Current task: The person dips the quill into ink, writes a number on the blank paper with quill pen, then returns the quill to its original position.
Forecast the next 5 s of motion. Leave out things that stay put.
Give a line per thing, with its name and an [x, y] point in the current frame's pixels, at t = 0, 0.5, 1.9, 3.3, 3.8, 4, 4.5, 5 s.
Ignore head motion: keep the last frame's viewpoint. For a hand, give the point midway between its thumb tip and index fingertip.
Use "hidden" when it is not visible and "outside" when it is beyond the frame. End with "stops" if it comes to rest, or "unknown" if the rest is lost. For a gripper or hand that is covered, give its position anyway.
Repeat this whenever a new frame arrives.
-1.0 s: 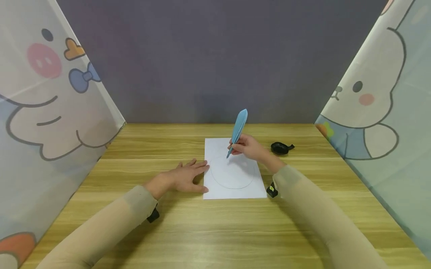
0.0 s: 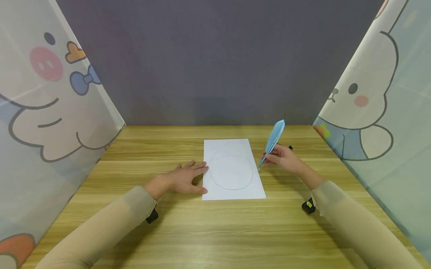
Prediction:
blue feather quill pen: [273, 141] [278, 142] [290, 138] [297, 157] [299, 162] [298, 163] [298, 164] hidden
right hand: [267, 155] [272, 157] [285, 143] [300, 150] [299, 156] [297, 158] [296, 160] unknown

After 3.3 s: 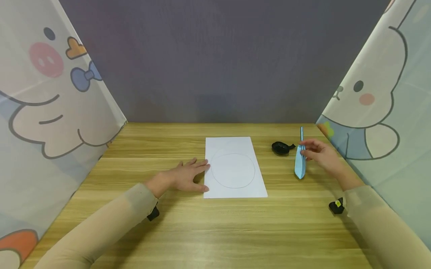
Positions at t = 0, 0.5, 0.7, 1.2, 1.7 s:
right hand: [304, 149] [301, 154] [300, 157] [299, 158] unknown

